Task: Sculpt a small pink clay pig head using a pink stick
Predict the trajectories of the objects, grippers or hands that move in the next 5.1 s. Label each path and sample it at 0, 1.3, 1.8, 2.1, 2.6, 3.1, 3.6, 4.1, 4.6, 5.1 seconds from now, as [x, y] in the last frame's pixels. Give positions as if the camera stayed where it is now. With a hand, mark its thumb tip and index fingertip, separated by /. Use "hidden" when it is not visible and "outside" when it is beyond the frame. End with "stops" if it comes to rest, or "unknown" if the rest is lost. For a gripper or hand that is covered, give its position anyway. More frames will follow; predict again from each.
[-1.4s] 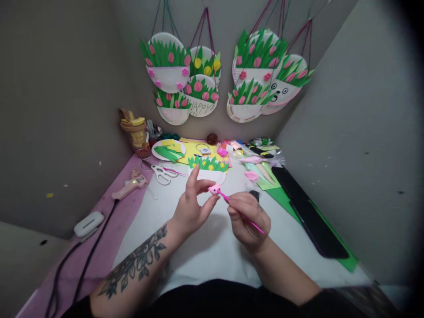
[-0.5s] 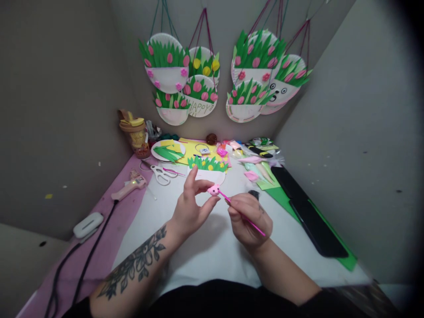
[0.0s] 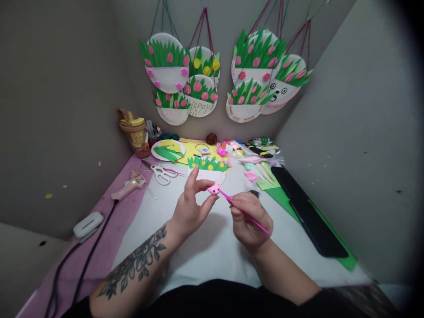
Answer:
pink sculpting stick: [244, 213] [244, 214] [246, 201] stops
right hand: [233, 210]/[233, 203] [233, 212]/[232, 206] [240, 200]/[236, 201] stops

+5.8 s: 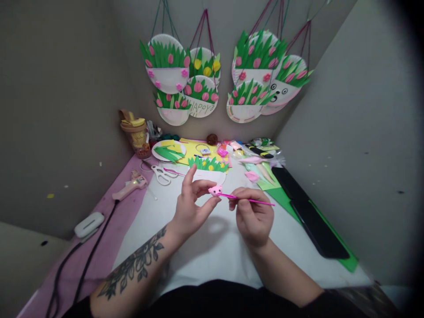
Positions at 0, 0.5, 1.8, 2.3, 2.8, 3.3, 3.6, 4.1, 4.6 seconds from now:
pink sculpting stick: [246, 200] [245, 201] [246, 201] [246, 201] [249, 200] [249, 200] [250, 199] [248, 214] [246, 216]
right hand: [242, 199]/[239, 199] [240, 200]/[238, 200] [242, 201]/[239, 201] [242, 201]/[239, 201] [245, 199]/[242, 200] [244, 199]/[241, 200] [247, 198]/[244, 199] [232, 209]/[238, 206] [230, 211]/[235, 206]

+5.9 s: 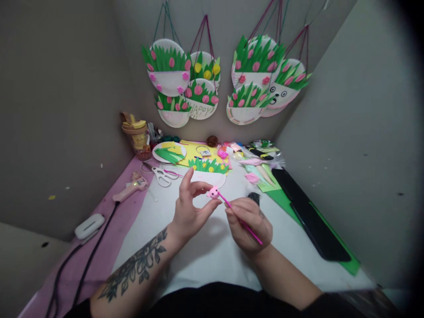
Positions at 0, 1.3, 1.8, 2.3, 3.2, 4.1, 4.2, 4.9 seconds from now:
small pink clay pig head: [213, 192] [214, 192] [215, 193] [215, 193] [215, 193] [207, 185] [208, 186] [217, 195]
pink sculpting stick: [240, 219] [243, 215] [243, 216] [241, 216] [243, 216] [261, 195] [264, 202] [254, 227]
left hand: [218, 202]/[192, 170] [219, 202]/[193, 169] [218, 201]/[193, 169] [217, 200]/[193, 169] [216, 200]/[193, 169] [209, 193]/[188, 163] [211, 194]/[189, 163] [218, 203]/[199, 170]
right hand: [229, 212]/[233, 210] [229, 210]/[235, 210] [230, 211]/[234, 211] [228, 212]/[232, 211] [230, 212]/[233, 212] [254, 193]/[254, 184] [249, 198]/[245, 193] [235, 220]/[236, 211]

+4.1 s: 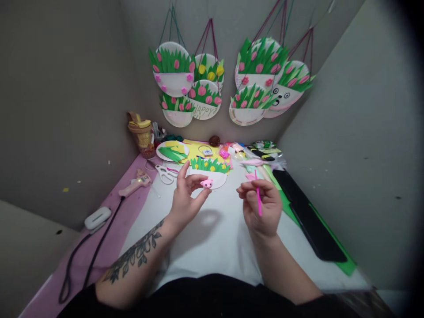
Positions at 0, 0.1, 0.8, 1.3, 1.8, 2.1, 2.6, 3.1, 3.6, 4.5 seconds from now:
small pink clay pig head: [207, 183] [208, 184] [216, 192] stops
pink sculpting stick: [258, 193] [259, 200] [249, 222] [244, 221] [243, 220] [243, 220] [242, 219] [249, 219] stops
left hand: [209, 191]/[190, 162] [211, 192]/[190, 162] [217, 201]/[199, 168] stops
right hand: [251, 191]/[252, 183] [246, 197]/[243, 191] [232, 216]/[232, 207] [227, 216]/[227, 206] [226, 214]/[225, 206] [226, 214]/[226, 206] [225, 213]/[224, 205] [232, 214]/[232, 206] [229, 213]/[230, 206] [229, 213]/[229, 205]

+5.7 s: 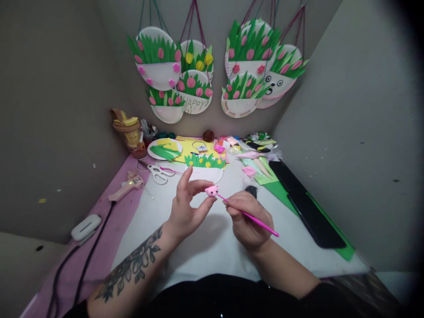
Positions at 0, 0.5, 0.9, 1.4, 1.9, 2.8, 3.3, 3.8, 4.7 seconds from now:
small pink clay pig head: [212, 191] [213, 191] [213, 191] [213, 191] [207, 185] [201, 179] [201, 180] [202, 180] [204, 183]
pink sculpting stick: [248, 215] [246, 215] [247, 217] [244, 218] [265, 199] [244, 195] [243, 182] [246, 192] [246, 201]
left hand: [214, 200]/[191, 167] [214, 200]/[192, 167] [214, 200]/[192, 168] [214, 200]/[193, 167] [210, 193]/[186, 159] [205, 186]/[182, 154] [205, 188]/[180, 154] [205, 188]/[181, 155] [208, 191]/[184, 156]
right hand: [230, 211]/[229, 203] [228, 211]/[227, 203] [228, 212]/[226, 204] [226, 212]/[223, 204] [248, 197]/[246, 194] [233, 192]/[228, 188] [241, 185]/[246, 174] [234, 190]/[231, 185] [236, 199]/[229, 195]

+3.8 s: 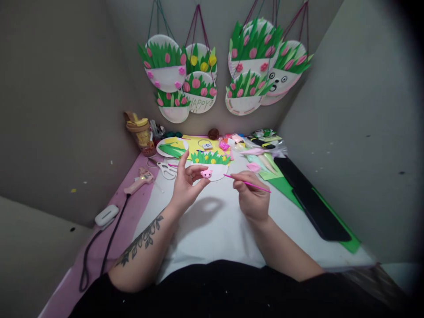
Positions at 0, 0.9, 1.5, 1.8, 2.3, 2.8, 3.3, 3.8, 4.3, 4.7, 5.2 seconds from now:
small pink clay pig head: [207, 173] [209, 175] [208, 174] [211, 176] [212, 178] [212, 179] [214, 181] stops
pink sculpting stick: [247, 182] [246, 190] [247, 184] [251, 191] [245, 198] [247, 199] [245, 199] stops
left hand: [210, 180]/[188, 150] [212, 183]/[190, 151] [211, 181]/[189, 151] [213, 184]/[189, 153] [214, 186]/[192, 153] [215, 187]/[191, 153] [215, 188]/[194, 159] [215, 189]/[194, 161] stops
right hand: [236, 181]/[233, 176] [238, 188]/[231, 185] [239, 183]/[233, 181] [242, 190]/[234, 186] [234, 196]/[230, 192] [242, 201]/[233, 194] [238, 199]/[236, 195] [235, 198]/[232, 194] stops

